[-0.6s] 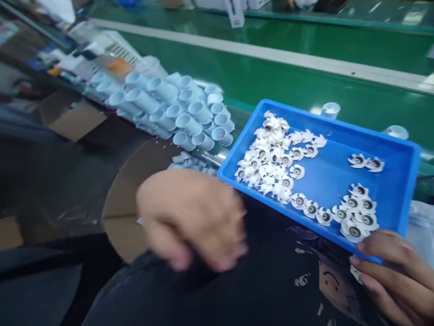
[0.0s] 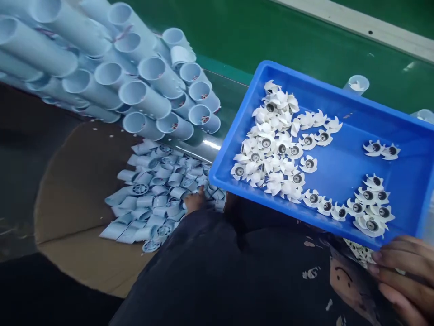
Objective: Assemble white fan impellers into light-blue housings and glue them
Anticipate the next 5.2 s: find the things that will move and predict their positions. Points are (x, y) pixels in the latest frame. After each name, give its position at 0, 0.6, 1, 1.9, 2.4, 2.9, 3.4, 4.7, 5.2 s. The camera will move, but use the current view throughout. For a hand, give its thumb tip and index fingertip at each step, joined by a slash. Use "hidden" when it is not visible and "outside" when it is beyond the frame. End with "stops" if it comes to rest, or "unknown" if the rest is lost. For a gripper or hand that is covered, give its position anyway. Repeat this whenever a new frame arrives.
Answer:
light-blue fan housing: hidden (158, 179) (294, 182) (341, 225) (341, 227) (334, 226) (334, 213) (362, 215) (363, 219)
white fan impeller: hidden hidden hidden (347, 226) (346, 230) (334, 228) (333, 214) hidden hidden
left hand: (214, 188)/(211, 182) (151, 173)/(164, 160) (287, 193)/(303, 152) (353, 226)/(358, 210) (355, 230)/(361, 214) (345, 227)/(356, 212) (342, 214)/(358, 194) (383, 250)/(388, 201) (366, 248)/(373, 205)
right hand: (380, 279)/(367, 278) (314, 187)/(302, 183) (291, 169)/(294, 161) (361, 232)/(345, 221) (355, 231)/(342, 219) (336, 226)/(333, 226) (343, 273)/(342, 224) (389, 216)/(345, 189) unknown

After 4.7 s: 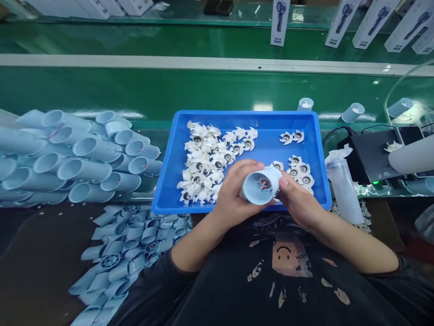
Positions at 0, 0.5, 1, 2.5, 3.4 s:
light-blue fan housing: (261, 186) (266, 189) (291, 197) (214, 178) (235, 188)
white glue dispenser with green cap: (414, 157) (407, 146) (402, 137) (396, 166) (396, 166)
left hand: (275, 203)/(263, 169) (275, 208)/(271, 176) (295, 209)/(304, 182) (225, 189)/(215, 162) (248, 200)/(240, 173)

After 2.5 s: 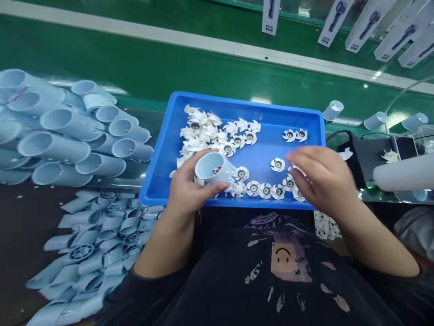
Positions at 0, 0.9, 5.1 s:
light-blue fan housing: (215, 169) (240, 183) (269, 99)
left hand: (227, 183)/(216, 153) (251, 196)/(244, 166) (131, 249)/(117, 261)
right hand: (284, 169)/(278, 154) (256, 173)/(248, 171) (275, 255)/(268, 255)

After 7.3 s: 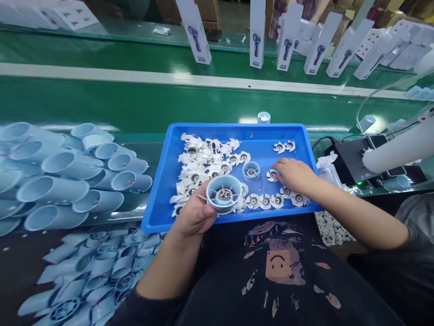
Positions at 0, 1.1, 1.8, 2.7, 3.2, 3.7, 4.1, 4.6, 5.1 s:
light-blue fan housing: (224, 193) (249, 212) (258, 220) (251, 215) (273, 216) (335, 198) (282, 181) hidden hidden
white fan impeller: (273, 175) (268, 193) (262, 223) (252, 216) (259, 209) (267, 201) (265, 198) (262, 195) (275, 184)
left hand: (211, 212)/(228, 182) (264, 224)/(258, 196) (274, 226)/(268, 205) (262, 217)/(259, 197) (279, 225)/(271, 190) (271, 191)/(277, 181) (250, 182)/(254, 163) (245, 167)/(266, 171) (239, 167)/(269, 165)
right hand: (278, 175)/(275, 172) (272, 193)/(266, 187) (266, 222)/(259, 218) (269, 271)/(256, 218) (292, 199)/(260, 186) (318, 210)/(302, 182) (275, 183)/(273, 163) (267, 199)/(257, 191) (276, 190)/(270, 180)

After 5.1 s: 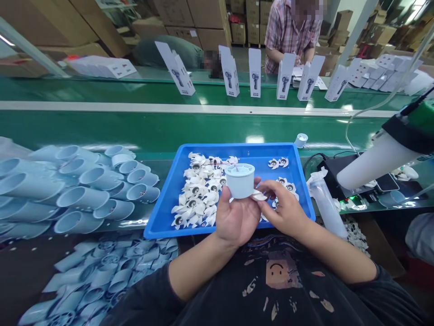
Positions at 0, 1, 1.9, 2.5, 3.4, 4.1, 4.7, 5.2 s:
light-blue fan housing: (240, 180) (242, 189) (260, 215) (257, 210) (292, 186) (264, 242) (265, 225) (279, 203)
white fan impeller: (258, 195) (287, 188) (260, 214) (257, 210) (292, 192) hidden hidden hidden
left hand: (227, 180)/(256, 179) (253, 201)/(235, 183) (268, 211)/(267, 201) (272, 213)/(262, 197) (279, 235)/(265, 173) (270, 245)/(266, 226) (271, 229)/(269, 214) (267, 206)/(264, 167)
right hand: (261, 201)/(256, 192) (291, 196)/(285, 189) (260, 210)/(261, 210) (273, 245)/(264, 214) (293, 184)/(275, 171) (268, 238)/(266, 243) (271, 224)/(270, 220) unknown

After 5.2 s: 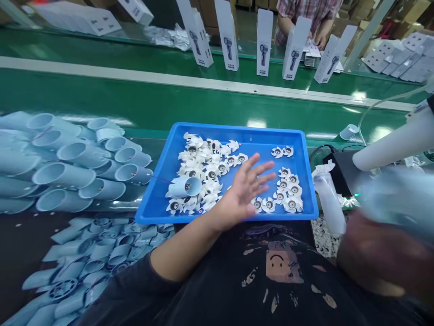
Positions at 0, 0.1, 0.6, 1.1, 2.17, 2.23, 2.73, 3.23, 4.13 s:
light-blue fan housing: (284, 198) (286, 194) (299, 176) (233, 164) (244, 170) stops
light-blue fan housing: hidden hidden hidden hidden hidden hidden (143, 253) (138, 250) (258, 219)
white fan impeller: hidden hidden hidden hidden (277, 200) (277, 200) (276, 206) (281, 207) (260, 222)
left hand: (270, 201)/(269, 157) (254, 176)/(274, 163) (259, 177)/(259, 152) (248, 175)/(241, 152) (173, 245)/(168, 245) (179, 244)/(174, 243) (156, 244)/(144, 244) (168, 245)/(122, 222) (270, 225)/(268, 210)

